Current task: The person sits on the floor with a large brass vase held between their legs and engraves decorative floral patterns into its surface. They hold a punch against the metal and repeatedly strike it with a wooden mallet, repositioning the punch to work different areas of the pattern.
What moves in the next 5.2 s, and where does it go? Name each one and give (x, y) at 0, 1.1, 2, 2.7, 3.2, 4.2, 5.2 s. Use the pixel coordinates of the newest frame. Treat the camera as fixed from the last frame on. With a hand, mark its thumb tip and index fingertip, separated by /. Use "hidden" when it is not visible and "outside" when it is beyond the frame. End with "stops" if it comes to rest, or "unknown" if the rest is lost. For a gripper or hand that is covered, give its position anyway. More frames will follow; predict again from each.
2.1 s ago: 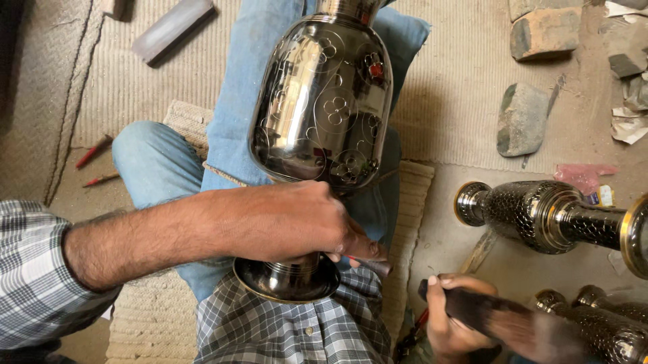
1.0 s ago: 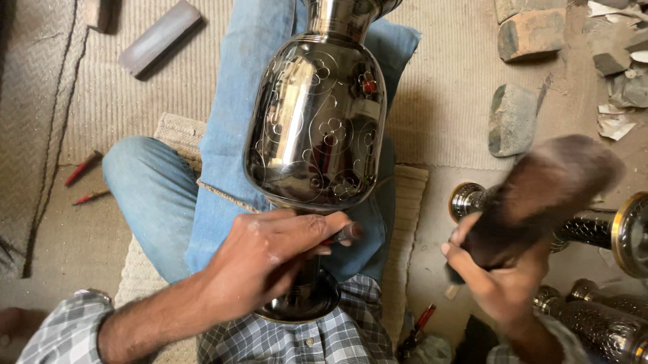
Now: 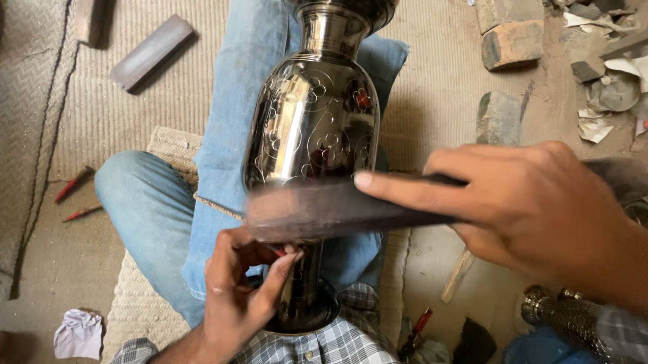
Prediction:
metal punch with red band: (278, 251) hidden (305, 242) (336, 261) (338, 264) (281, 244) (312, 245)
dark wooden mallet: (344, 207) (333, 219) (376, 219) (424, 250) (453, 279) (428, 213) (382, 221)
left hand: (291, 255)/(268, 234) (285, 255)/(258, 240) (299, 250)/(305, 220) (300, 276)/(359, 243) (296, 275)/(364, 250) (290, 256)/(277, 226) (312, 258)/(323, 216)
right hand: (442, 213)/(368, 174) (451, 215)/(381, 201) (444, 249)/(406, 199) (409, 272)/(415, 258) (409, 279)/(426, 259) (405, 251)/(427, 228) (429, 251)/(412, 205)

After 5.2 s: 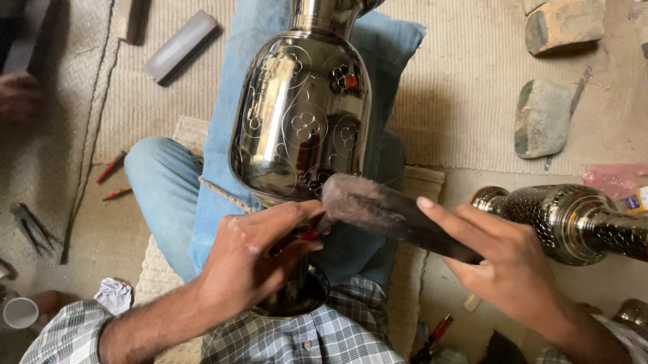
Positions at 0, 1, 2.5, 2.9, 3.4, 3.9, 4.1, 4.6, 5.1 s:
metal punch with red band: (310, 233) (335, 244) (350, 275) (348, 279) (348, 277) (341, 243) (325, 237) (334, 260) (344, 271)
dark wooden mallet: (395, 216) (461, 237) (426, 287) (453, 330) (427, 316) (441, 286) (442, 276) (491, 292) (491, 314)
left hand: (311, 246)/(322, 204) (302, 261)/(357, 223) (333, 276)/(371, 280) (334, 281)/(366, 292) (328, 283)/(340, 279) (317, 249)/(372, 237) (308, 248)/(351, 225) (316, 261)/(368, 254) (311, 258)/(377, 262)
right hand: (445, 252)/(427, 200) (439, 260)/(452, 244) (392, 295)/(421, 281) (398, 297)/(408, 306) (393, 299)/(401, 298) (402, 292)/(436, 283) (412, 286)/(451, 272) (441, 286)/(447, 293) (439, 293)/(435, 288)

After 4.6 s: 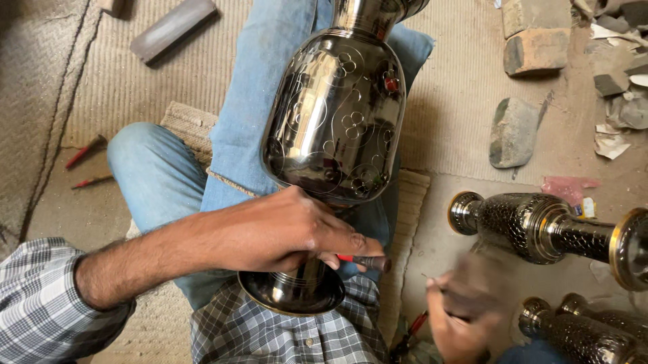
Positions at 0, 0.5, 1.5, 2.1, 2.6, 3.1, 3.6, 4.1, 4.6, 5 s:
metal punch with red band: (348, 259) (357, 269) (321, 231) (297, 237) (303, 235) (344, 256) (348, 276) (342, 295) (238, 274) (238, 262)
dark wooden mallet: (472, 289) (476, 309) (421, 179) (396, 106) (377, 203) (572, 295) (464, 308) (412, 325) (414, 313) (416, 302)
left hand: (327, 260)/(383, 253) (320, 256)/(391, 261) (321, 242)/(335, 195) (306, 245)/(296, 218) (318, 246)/(312, 220) (311, 257)/(370, 238) (309, 269)/(380, 273) (312, 281)/(380, 301) (250, 284)/(252, 263) (251, 272)/(247, 252)
right hand: (426, 284)/(432, 291) (428, 290)/(426, 286) (450, 237)/(459, 162) (446, 206)/(455, 100) (456, 241)/(414, 174) (467, 279)/(487, 281) (442, 311)/(444, 310) (425, 326)/(443, 319) (411, 348)/(452, 299) (424, 359)/(445, 307)

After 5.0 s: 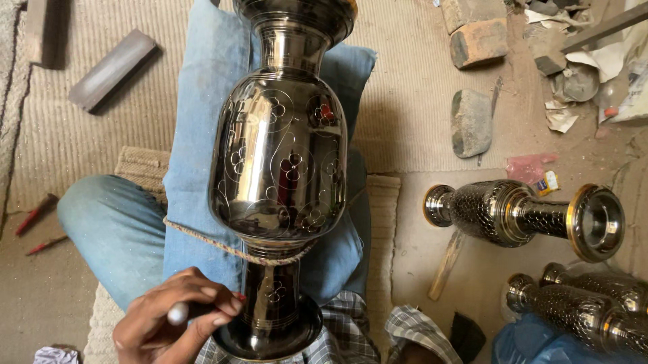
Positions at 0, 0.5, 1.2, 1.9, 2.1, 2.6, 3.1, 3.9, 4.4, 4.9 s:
large engraved brass vase: (278, 167) (278, 167) (279, 166) (288, 131) stops
metal punch with red band: (208, 305) (199, 278) (205, 272) (210, 285) (211, 232) (328, 195) (346, 209) (352, 221) (321, 201) (275, 196)
dark wooden mallet: (396, 307) (394, 293) (357, 297) (444, 276) (482, 311) (435, 207) (501, 246) (548, 281) (445, 174) (391, 163)
left hand: (223, 313)/(215, 294) (216, 281)/(191, 264) (221, 277)/(195, 258) (229, 290)/(218, 274) (233, 259)/(213, 219) (323, 206)/(365, 165) (335, 226)/(386, 191) (334, 228)/(405, 210) (300, 197)/(331, 164) (287, 208)/(254, 173)
right hand: outside/(419, 311) (369, 340)/(354, 289) (339, 336)/(317, 299) (364, 316)/(376, 274) (387, 288)/(470, 261) (370, 276)/(397, 237) (420, 276)/(450, 261) (461, 261)/(482, 264) (469, 231)/(496, 178) (512, 201)/(460, 138)

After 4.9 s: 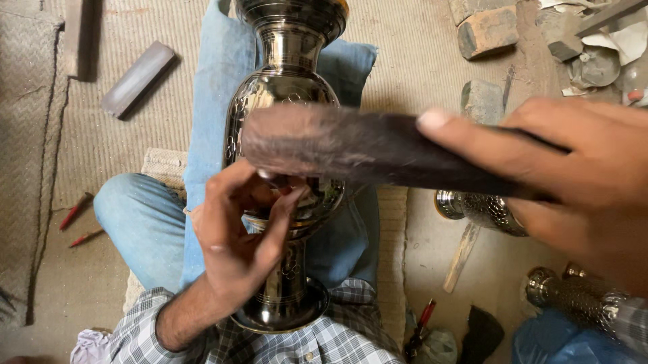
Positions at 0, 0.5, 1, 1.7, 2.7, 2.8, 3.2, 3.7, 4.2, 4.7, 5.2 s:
metal punch with red band: (278, 182) (327, 189) (345, 199) (342, 196) hidden hidden hidden (260, 184) (283, 200) (303, 215) (335, 228)
dark wooden mallet: (385, 150) (427, 169) (542, 213) (488, 159) (320, 179) (293, 211) (264, 269) (351, 135) (343, 166) (376, 182) (477, 196)
left hand: (291, 194)/(259, 161) (309, 193)/(343, 160) (339, 218)/(387, 185) (317, 203)/(378, 168) (277, 229)/(243, 201) (270, 243)/(211, 210) (268, 248)/(196, 226) (280, 203)/(243, 179) (287, 205)/(268, 187) (300, 217)/(306, 198) (302, 234)/(351, 213)
right hand: (502, 182)/(444, 122) (479, 217)/(486, 158) (449, 227)/(466, 222) (448, 215)/(493, 167) (475, 215)/(408, 163) (460, 228)/(385, 182) (424, 241)/(332, 211) (492, 176)/(441, 113) (455, 196)/(416, 119) (446, 221)/(417, 156) (429, 242)/(449, 219)

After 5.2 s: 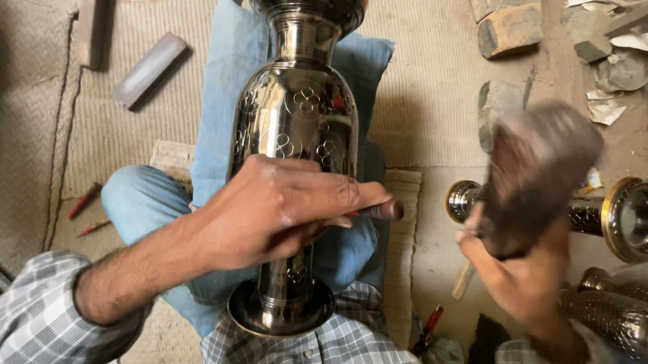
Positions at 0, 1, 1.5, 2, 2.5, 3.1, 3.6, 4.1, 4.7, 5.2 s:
metal punch with red band: (359, 211) (372, 237) (366, 149) (378, 185) (378, 210) (377, 196) (362, 162) (334, 153) (289, 175) (264, 158)
dark wooden mallet: (532, 182) (445, 268) (498, 316) (511, 233) (555, 313) (532, 234) (564, 153) (474, 99) (403, 122) (401, 120)
left hand: (317, 218)/(381, 192) (350, 235)/(419, 250) (342, 160)/(415, 133) (359, 201)/(429, 171) (351, 224)/(429, 215) (328, 204)/(423, 185) (333, 174)/(393, 121) (320, 167)/(345, 97) (302, 178)/(256, 139) (294, 180)/(238, 149)
right hand: (466, 237)/(494, 209) (421, 250)/(433, 254) (402, 270)/(434, 267) (406, 264)/(427, 253) (497, 297)/(495, 288) (456, 253)/(501, 233) (487, 221)/(542, 170) (509, 185)/(533, 75) (561, 140)/(467, 68) (567, 144)/(446, 77)

